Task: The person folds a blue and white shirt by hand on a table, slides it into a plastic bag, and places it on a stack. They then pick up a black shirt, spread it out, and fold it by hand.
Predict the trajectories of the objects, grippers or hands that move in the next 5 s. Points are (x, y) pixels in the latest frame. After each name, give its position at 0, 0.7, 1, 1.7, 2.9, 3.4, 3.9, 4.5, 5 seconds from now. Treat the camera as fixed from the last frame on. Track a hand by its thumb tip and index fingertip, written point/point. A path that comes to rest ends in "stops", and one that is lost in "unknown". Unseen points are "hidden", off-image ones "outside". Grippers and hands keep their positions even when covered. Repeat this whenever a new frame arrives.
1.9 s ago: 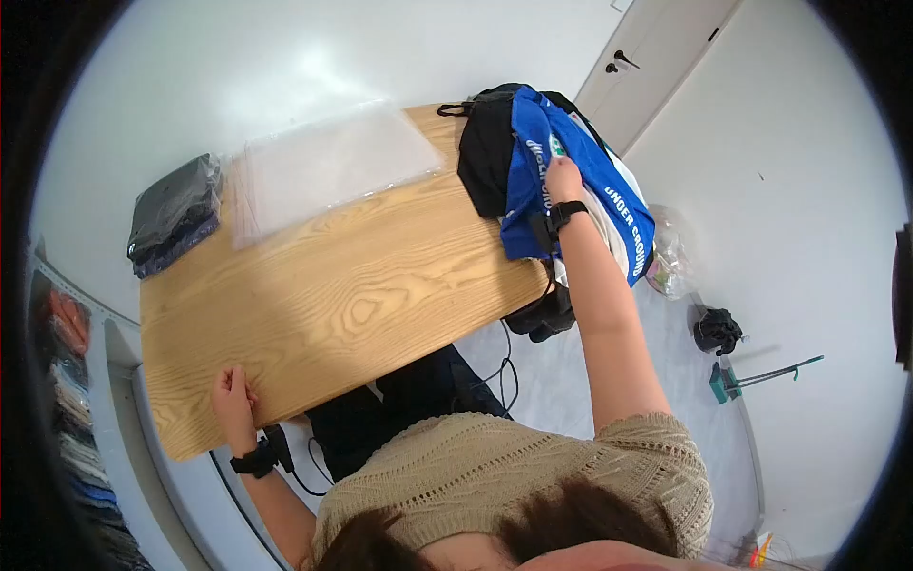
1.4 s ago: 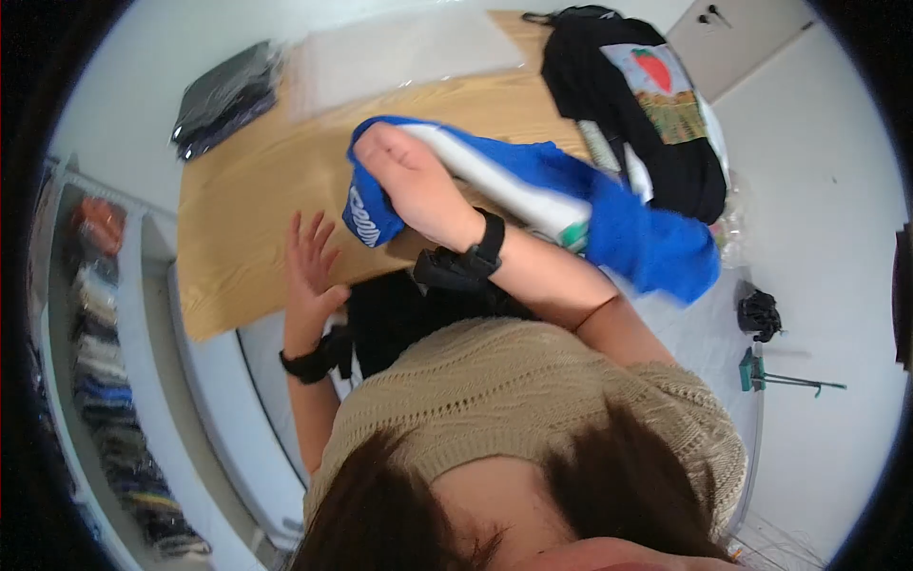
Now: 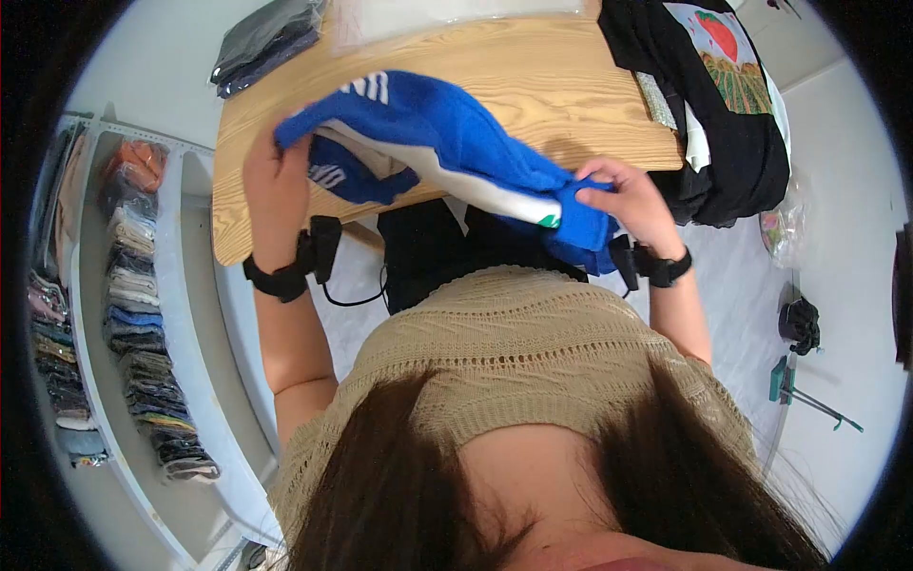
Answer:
blue and white shirt: (449, 150) (388, 17) (354, 87) (486, 48) (458, 85) (476, 96) (471, 109) (445, 112) (443, 90)
left hand: (302, 127)/(306, 113) (93, 134)/(97, 104) unknown
right hand: (579, 199)/(580, 184) (744, 5)/outside (729, 145)/(723, 109) (638, 58)/(633, 45) (618, 81)/(615, 68) (702, 133)/(693, 125) (596, 211)/(594, 198) (652, 171)/(626, 161) (647, 63)/(628, 55)

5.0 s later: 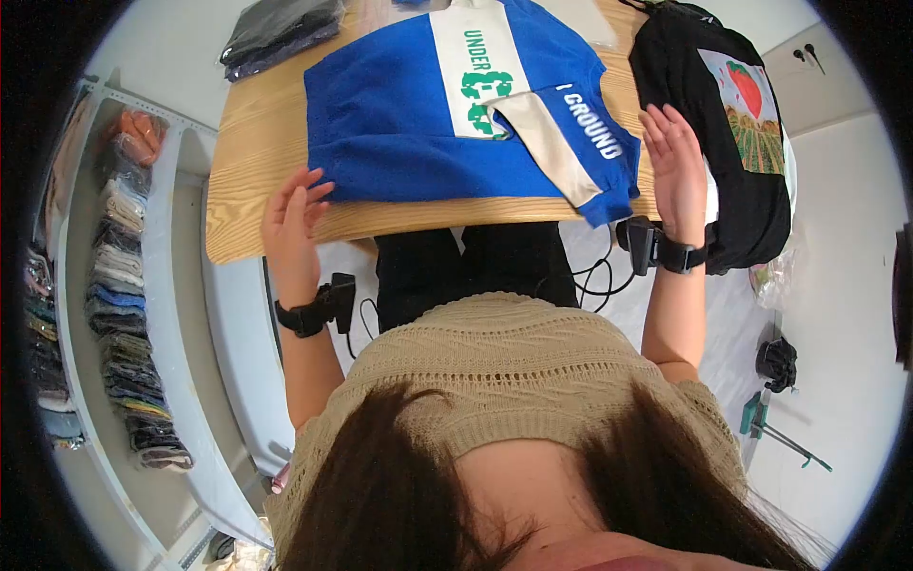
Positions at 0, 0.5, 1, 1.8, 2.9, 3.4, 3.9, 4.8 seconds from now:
blue and white shirt: (468, 114) (469, 115) (480, 121) (489, 107) (462, 114) (463, 113) (474, 104) (492, 99)
left hand: (299, 189)/(305, 169) (317, 189)/(315, 167) (323, 168)/(318, 141) (479, 39)/(462, 15) (327, 155)/(330, 136) (316, 148)/(307, 135) (455, 71)/(452, 60) outside
right hand: (682, 125)/(664, 110) (614, 159)/(614, 136) (645, 122)/(630, 113) (644, 165)/(634, 154) (627, 160)/(628, 152) (624, 162)/(633, 163) (627, 159)/(636, 166) (630, 162)/(640, 166)

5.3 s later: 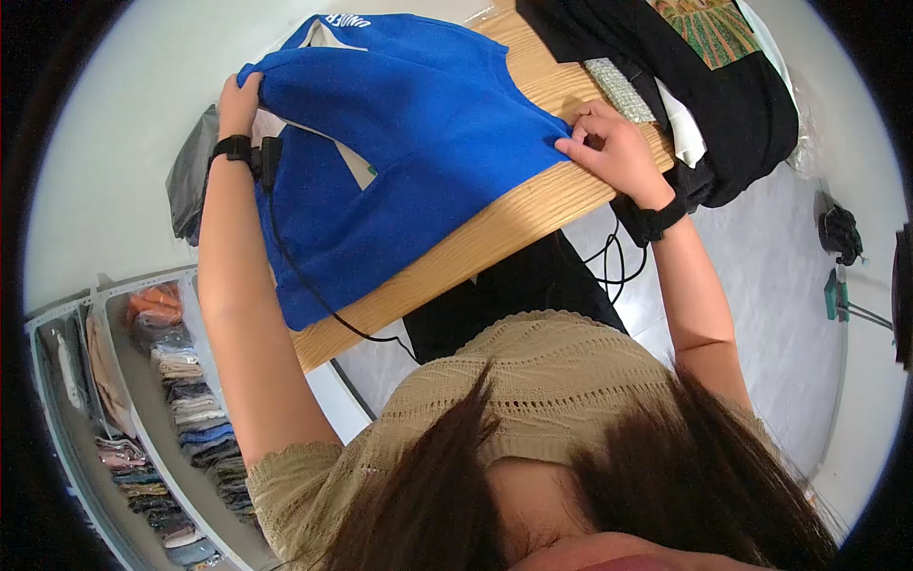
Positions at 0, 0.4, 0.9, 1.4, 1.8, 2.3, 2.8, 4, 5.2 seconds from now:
blue and white shirt: (402, 150) (400, 156) (393, 175) (360, 201) (360, 198) (390, 214) (355, 210) (364, 239) (388, 226)
left hand: (258, 72)/(251, 77) (248, 80)/(239, 80) (224, 284)/(216, 263) (224, 310)/(211, 306) (295, 344)/(290, 308) (316, 362)/(324, 332) (161, 307)/(161, 288) (265, 295)/(267, 284) (362, 282)/(355, 266)
right hand: (564, 149)/(585, 145) (572, 148)/(582, 135) (570, 147)/(569, 124) (571, 146)/(569, 127) (568, 146)/(565, 126) (608, 179)/(599, 152) outside (479, 133)/(485, 134) (487, 127)/(464, 123)

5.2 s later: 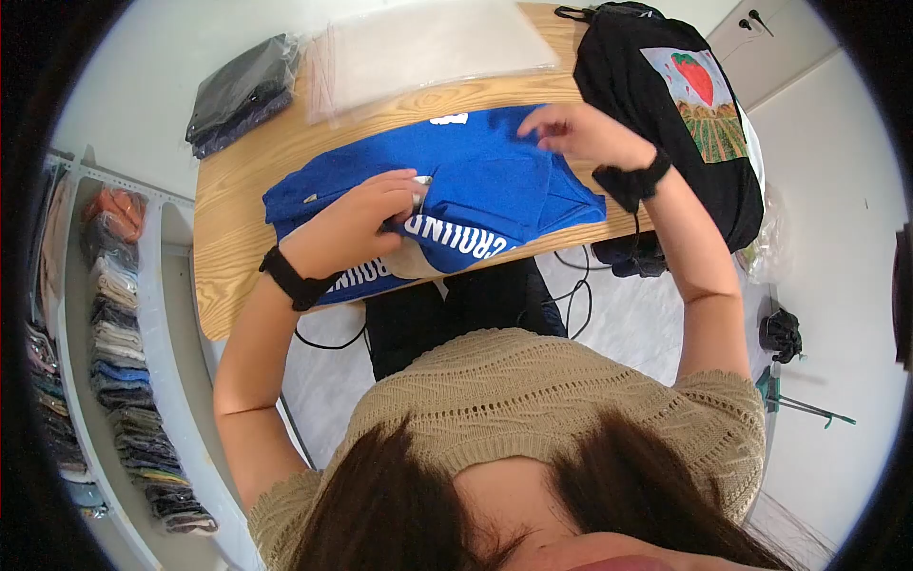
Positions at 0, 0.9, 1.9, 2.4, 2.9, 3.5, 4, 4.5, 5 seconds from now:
blue and white shirt: (442, 193) (409, 197) (403, 207) (399, 222) (403, 218) (436, 196) (461, 181) (477, 178) (503, 178)
left hand: (397, 232)/(401, 213) (246, 176)/(250, 164) (329, 254)/(322, 207) (258, 317)/(277, 319) (278, 278)/(302, 271) (310, 199)/(326, 192) (425, 242)/(427, 191) (465, 231)/(452, 167) (424, 164)/(415, 132)
right hand: (544, 149)/(529, 139) (538, 111)/(539, 115) (421, 228)/(410, 180) (451, 287)/(412, 243) (404, 307)/(350, 267) (402, 228)/(376, 216) (470, 164)/(428, 170) (499, 208)/(473, 168) (533, 188)/(515, 165)

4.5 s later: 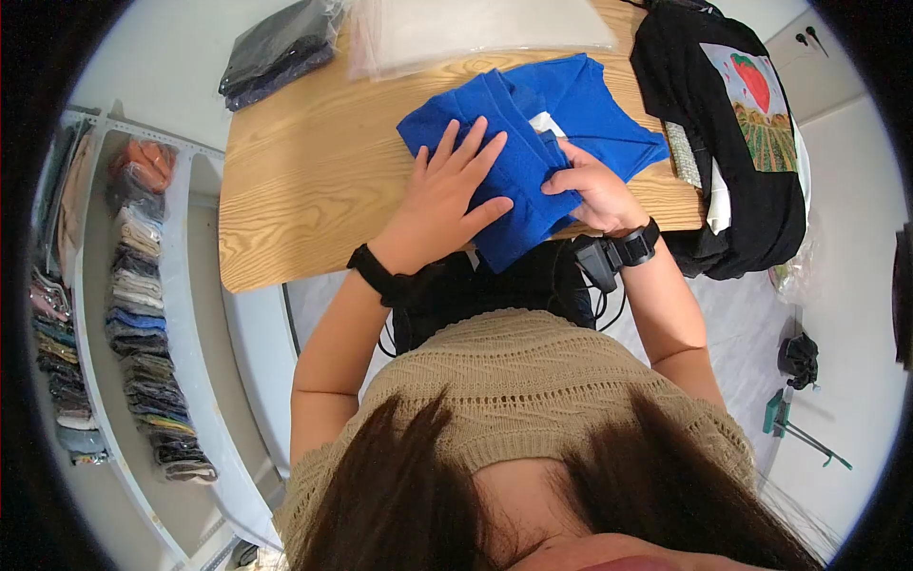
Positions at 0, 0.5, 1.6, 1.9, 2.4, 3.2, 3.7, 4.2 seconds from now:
blue and white shirt: (525, 150) (551, 153) (568, 154) (569, 154) (576, 153) (561, 175) (550, 198) (558, 127)
left hand: (507, 203)/(500, 135) (469, 129)/(462, 95) (546, 127)/(557, 107) (541, 130)/(547, 114) (548, 119)/(555, 98) (452, 245)/(496, 177) (447, 224)/(506, 189) (493, 113)/(498, 126)
right hand: (545, 184)/(521, 139) (582, 168)/(565, 142) (593, 186)/(589, 169) (594, 187)/(589, 171) (607, 171)/(599, 158) (602, 238)/(581, 206) (602, 246)/(588, 209) (624, 145)/(612, 153)

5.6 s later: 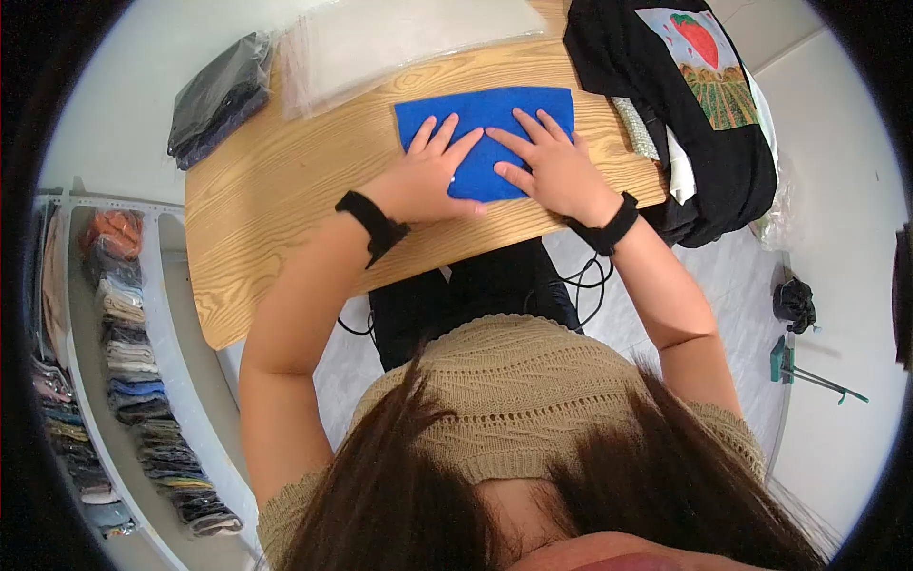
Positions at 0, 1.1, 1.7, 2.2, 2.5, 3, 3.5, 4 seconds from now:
blue and white shirt: (485, 140) (458, 178) (467, 178) (559, 160) (565, 159) (604, 169) (599, 167) (592, 172)
clear plastic bag: hidden hidden hidden (399, 28) (385, 67) (406, 112) (407, 154) (402, 160)
left hand: (473, 207)/(474, 132) (371, 178)/(348, 147) (398, 222)/(407, 174) (324, 115)/(324, 110) (378, 132)/(368, 133) (409, 185)/(386, 147) (403, 217)/(390, 180) (512, 251)/(538, 188)
right hand: (501, 171)/(495, 132) (520, 160)/(535, 119) (521, 168)/(509, 150) (615, 190)/(609, 173) (619, 187)/(612, 166) (638, 211)/(635, 194) (627, 211)/(622, 195) (631, 224)/(620, 207)

